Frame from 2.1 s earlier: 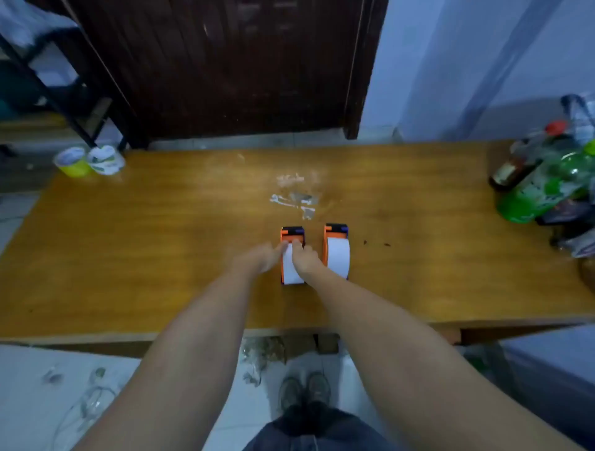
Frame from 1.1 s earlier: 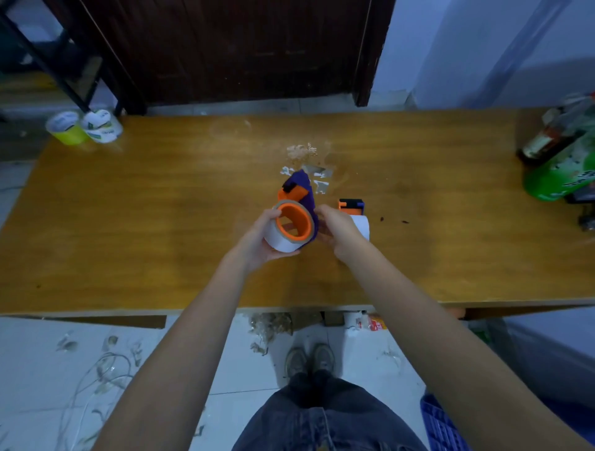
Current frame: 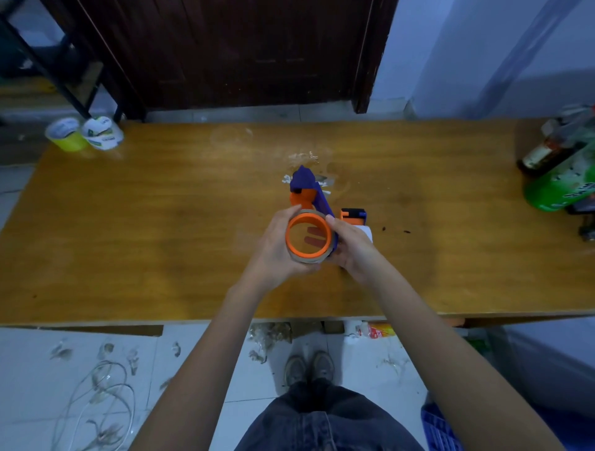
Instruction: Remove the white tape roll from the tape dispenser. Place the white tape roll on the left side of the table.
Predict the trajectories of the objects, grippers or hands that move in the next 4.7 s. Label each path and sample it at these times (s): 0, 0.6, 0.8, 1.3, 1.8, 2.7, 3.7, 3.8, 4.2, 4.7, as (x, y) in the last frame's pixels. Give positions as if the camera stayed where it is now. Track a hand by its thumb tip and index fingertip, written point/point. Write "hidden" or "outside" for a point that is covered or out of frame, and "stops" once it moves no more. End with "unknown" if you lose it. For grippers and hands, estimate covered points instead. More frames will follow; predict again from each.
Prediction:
orange and purple tape dispenser: (308, 210) (313, 211) (314, 213) (312, 244) (314, 227) (313, 244) (315, 236) stops
white tape roll: (310, 236) (312, 235) (313, 237) (303, 221) (266, 231) (287, 238) (271, 242) (258, 241) (185, 251) (26, 269)
left hand: (323, 269)/(302, 206) (329, 267)/(306, 206) (326, 268)/(305, 208) (329, 242)/(291, 195) (249, 228)/(279, 224) (290, 231)/(284, 239) (293, 249)/(256, 231) (284, 250)/(242, 227) (166, 257)/(175, 254) outside/(11, 267)
right hand: (323, 217)/(311, 221) (336, 216)/(311, 222) (338, 218)/(313, 223) (328, 216)/(307, 223) (322, 236)/(317, 234) (321, 252)/(314, 250) (296, 218)/(295, 228) (271, 223)/(273, 235) (196, 245)/(206, 237) (36, 265)/(70, 254)

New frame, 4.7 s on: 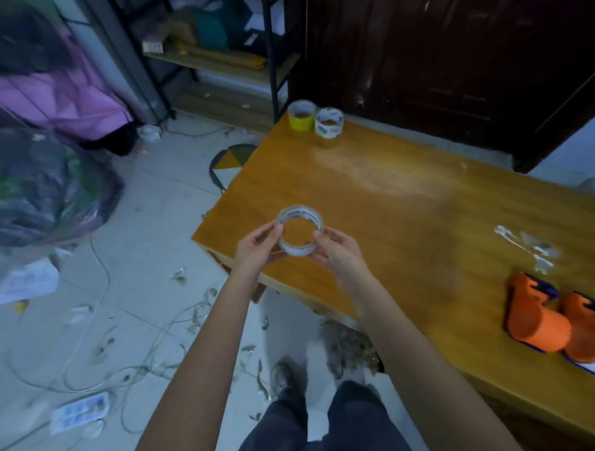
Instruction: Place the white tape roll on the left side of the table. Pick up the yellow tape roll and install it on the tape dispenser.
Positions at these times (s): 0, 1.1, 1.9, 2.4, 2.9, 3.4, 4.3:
white tape roll: (299, 230) (274, 147) (274, 142) (280, 139) (295, 112) stops
yellow tape roll: (301, 115) (301, 115) (301, 115) (300, 98) (317, 104) (296, 127) (372, 227)
left hand: (282, 225)/(279, 221) (258, 129)/(257, 134) (262, 123)/(262, 128) (272, 158)/(276, 143) (294, 127)/(296, 112) (282, 118)/(284, 117) (358, 213)/(364, 204)
right hand: (311, 231)/(319, 228) (279, 140)/(284, 145) (299, 129)/(301, 114) (300, 123)/(299, 113) (313, 124)/(310, 109) (294, 120)/(308, 109) (375, 236)/(385, 242)

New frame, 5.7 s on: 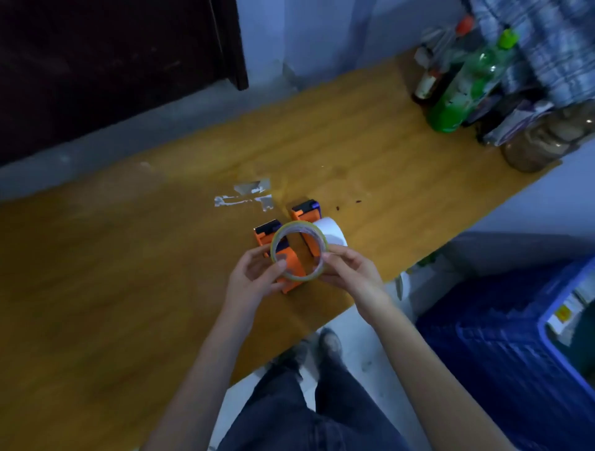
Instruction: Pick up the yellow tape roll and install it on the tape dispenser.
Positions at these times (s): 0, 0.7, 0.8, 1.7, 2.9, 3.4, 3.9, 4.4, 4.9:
orange and purple tape dispenser: (282, 255) (282, 255) (279, 256) (259, 270) (268, 240) (275, 236) (278, 230) (267, 230) (281, 229)
yellow tape roll: (298, 251) (305, 226) (307, 230) (279, 265) (280, 265) (288, 262) (288, 252) (278, 260) (290, 254)
left hand: (283, 263)/(274, 248) (300, 255)/(264, 253) (306, 261)/(271, 258) (269, 284)/(238, 284) (257, 266)/(272, 250) (266, 259)/(280, 245) (263, 243)/(278, 239) (257, 244)/(258, 239) (272, 239)/(273, 240)
right hand: (323, 254)/(319, 251) (329, 225)/(317, 227) (331, 228)/(319, 230) (303, 260)/(290, 268) (299, 245)/(295, 237) (287, 244)/(283, 232) (300, 222)/(293, 222) (305, 229)/(291, 214) (295, 228)/(291, 223)

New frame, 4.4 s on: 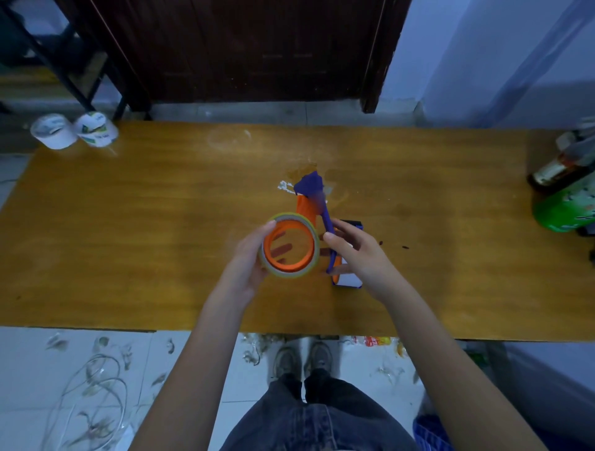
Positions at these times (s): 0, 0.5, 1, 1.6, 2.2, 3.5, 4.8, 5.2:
orange and purple tape dispenser: (301, 223) (315, 229) (324, 246) (349, 241) (334, 242) (298, 247) (297, 252) (292, 253)
yellow tape roll: (289, 245) (303, 248) (305, 264) (331, 245) (325, 253) (310, 282) (315, 292) (315, 294)
left hand: (278, 221)/(286, 222) (294, 226)/(297, 229) (320, 212)/(309, 240) (336, 283)/(337, 224) (329, 281)/(319, 279) (276, 184)/(269, 189) (255, 180)/(252, 179) (276, 167)/(271, 165)
right hand: (326, 233)/(324, 217) (318, 228)/(322, 226) (313, 248)/(306, 242) (336, 243)/(318, 236) (322, 254)/(310, 252) (301, 279)/(293, 254) (302, 286)/(293, 262) (295, 287)/(286, 264)

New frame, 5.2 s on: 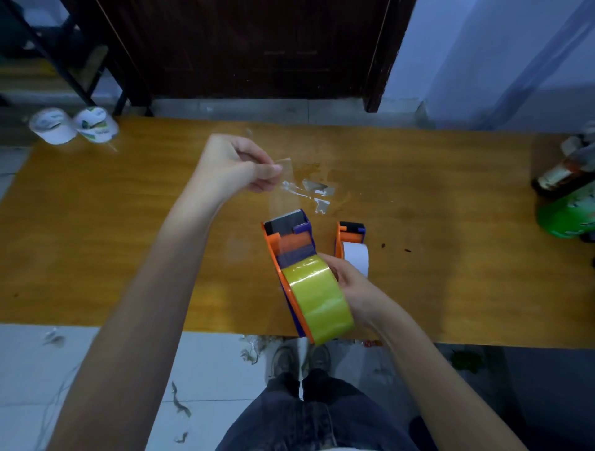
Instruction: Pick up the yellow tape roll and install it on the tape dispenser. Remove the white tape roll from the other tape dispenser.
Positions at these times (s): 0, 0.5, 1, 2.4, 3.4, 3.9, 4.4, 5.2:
orange and purple tape dispenser: (296, 257) (301, 246) (290, 222) (276, 214) (261, 252) (260, 230) (278, 242) (280, 243)
yellow tape roll: (318, 299) (325, 292) (321, 279) (321, 272) (322, 270) (297, 246) (289, 282) (285, 280)
left hand: (281, 169)/(276, 167) (283, 166)/(279, 165) (274, 156)/(267, 152) (289, 218)/(294, 224) (305, 264)/(283, 230) (273, 230)/(261, 209) (290, 249)/(280, 227) (288, 245)/(270, 233)
right hand: (298, 292)/(289, 267) (305, 294)/(302, 270) (306, 287)/(304, 261) (299, 249)/(305, 245) (294, 260)/(288, 256) (336, 237)/(328, 235) (313, 268)/(309, 255) (302, 267)/(310, 237)

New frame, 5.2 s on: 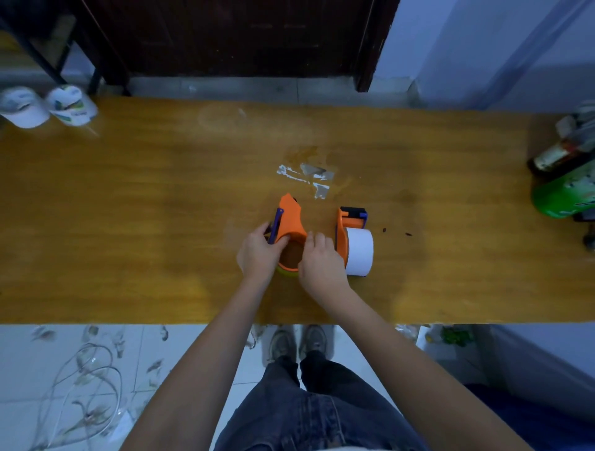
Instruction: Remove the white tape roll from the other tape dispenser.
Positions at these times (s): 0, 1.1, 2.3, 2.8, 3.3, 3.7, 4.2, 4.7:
orange and purple tape dispenser: (289, 232) (320, 232) stops
yellow tape roll: (288, 269) (306, 271) (306, 271) (306, 271) (306, 271) hidden hidden hidden
orange and blue tape dispenser: (351, 229) (361, 226) (369, 215) (371, 212) (365, 226) (360, 237) (351, 244) (346, 243)
white tape roll with green core: (359, 251) (364, 248) (363, 245) (372, 245) (315, 205) (333, 230) (359, 223) (354, 235)
left hand: (290, 232)/(269, 220) (378, 244)/(342, 236) (366, 283)/(351, 206) (361, 279)/(352, 203) (324, 215)/(300, 200) (345, 243)/(321, 219) (364, 257)/(338, 205) (359, 265)/(339, 217)
right hand: (305, 255)/(312, 224) (369, 251)/(365, 259) (378, 238)/(372, 223) (387, 238)/(367, 227) (384, 239)/(372, 238) (372, 245)/(358, 246) (358, 254)/(359, 247) (364, 257)/(355, 256)

